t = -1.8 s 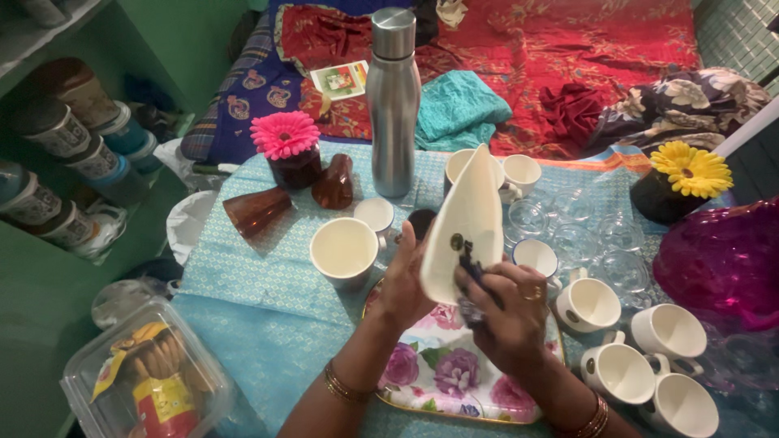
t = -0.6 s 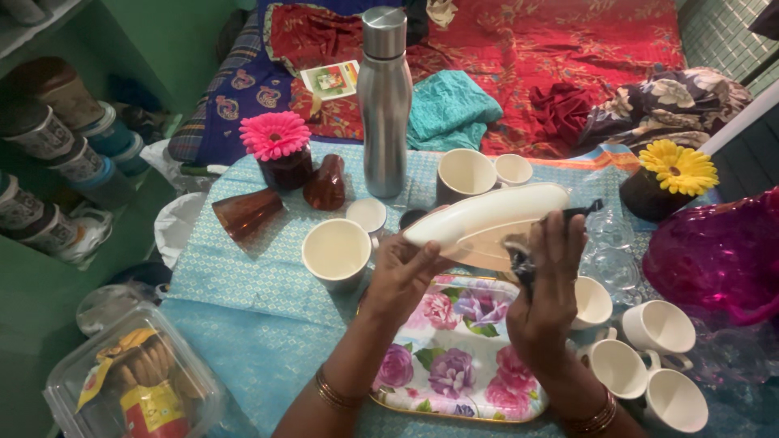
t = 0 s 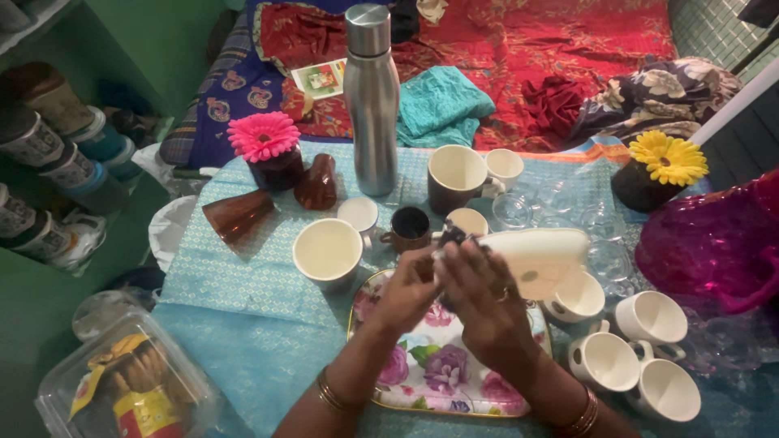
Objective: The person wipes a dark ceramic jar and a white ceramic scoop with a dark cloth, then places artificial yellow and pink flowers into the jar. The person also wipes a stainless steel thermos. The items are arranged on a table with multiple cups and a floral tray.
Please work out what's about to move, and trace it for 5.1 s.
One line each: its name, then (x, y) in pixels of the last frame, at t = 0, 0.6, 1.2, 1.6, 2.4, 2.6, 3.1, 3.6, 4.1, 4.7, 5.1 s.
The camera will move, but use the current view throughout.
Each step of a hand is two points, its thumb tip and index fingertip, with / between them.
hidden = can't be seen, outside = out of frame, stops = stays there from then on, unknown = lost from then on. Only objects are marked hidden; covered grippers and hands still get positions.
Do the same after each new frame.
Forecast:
white leaf-shaped ceramic scoop dish: (521, 257) (464, 220) (485, 227) (254, 289) (253, 301) (265, 292) (268, 299) stops
dark patterned cloth: (455, 243) (489, 225) (562, 278) (237, 365) (215, 366) (228, 361) (261, 355) (478, 307) (454, 325) (442, 294) (441, 291)
left hand: (455, 273)/(467, 243) (410, 235)/(425, 219) (371, 221)/(426, 208) (401, 226)/(468, 244) (416, 234)/(461, 244) (421, 238)/(466, 245) (414, 236)/(462, 245) (483, 306)/(504, 294) (449, 290)/(463, 290) (418, 257)/(427, 252) (414, 253)/(422, 249)
right hand: (477, 297)/(455, 264) (502, 284)/(486, 229) (540, 258)/(552, 261) (260, 362)/(251, 355) (242, 371)/(223, 355) (252, 368)/(229, 356) (263, 361)/(258, 346) (492, 321)/(483, 311) (462, 325)/(468, 288) (354, 155)/(382, 117) (350, 149)/(376, 118)

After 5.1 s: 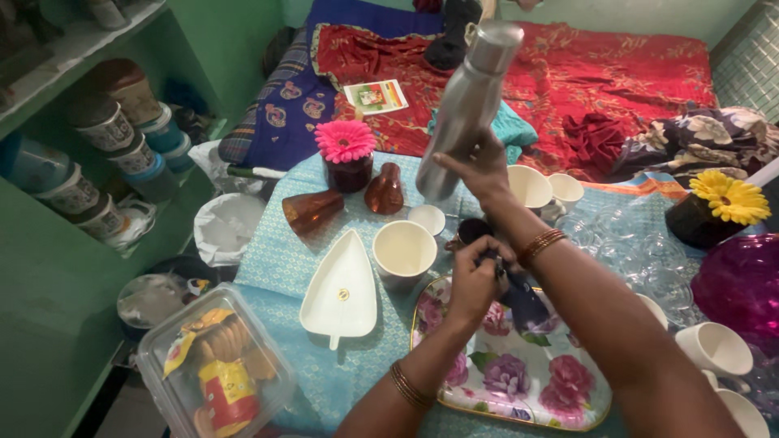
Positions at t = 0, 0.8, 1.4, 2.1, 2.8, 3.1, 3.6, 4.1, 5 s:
dark patterned cloth: (521, 298) (566, 276) (533, 352) (607, 264) (526, 302) (567, 171) (515, 337) (650, 208) (503, 323)
stainless steel thermos bottle: (467, 113) (518, 276) (518, 287) (529, 311) (543, 301) (535, 307) (527, 280) (542, 328) (502, 243)
left hand: (493, 260)/(504, 257) (502, 255)/(545, 250) (488, 250)/(555, 256) (509, 263)/(552, 272) (499, 255)/(556, 272) (502, 263)/(562, 280) (494, 252)/(534, 253) (517, 267)/(590, 305) (475, 247)/(508, 240)
right hand: (436, 158)/(461, 132) (563, 304)/(568, 273) (524, 394)/(514, 378) (572, 288)/(591, 242) (508, 335)/(508, 310) (533, 211)/(539, 176) (479, 370)/(493, 318) (619, 207)/(611, 165) (476, 319)/(516, 255)

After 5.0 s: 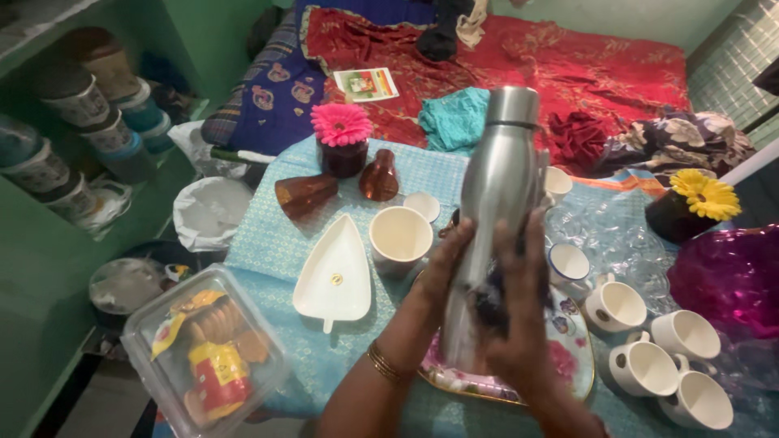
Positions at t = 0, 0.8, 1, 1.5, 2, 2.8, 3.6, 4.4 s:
dark patterned cloth: (494, 298) (665, 197) (680, 199) (565, 255) (584, 328) (498, 298) (508, 311) (575, 309)
stainless steel thermos bottle: (494, 225) (532, 281) (553, 280) (524, 219) (537, 237) (510, 218) (515, 240) (537, 265)
left hand: (468, 227)/(500, 223) (497, 253)/(540, 276) (512, 252)/(547, 272) (506, 246)/(520, 213) (525, 274)/(517, 220) (481, 238)/(512, 231) (481, 242)/(501, 245) (506, 251)/(532, 270)
right hand: (468, 296)/(510, 232) (612, 199)/(600, 161) (623, 202)/(607, 166) (520, 251)/(539, 219) (544, 307)/(536, 305) (491, 331)/(512, 273) (492, 343)/(526, 285) (565, 271)/(574, 278)

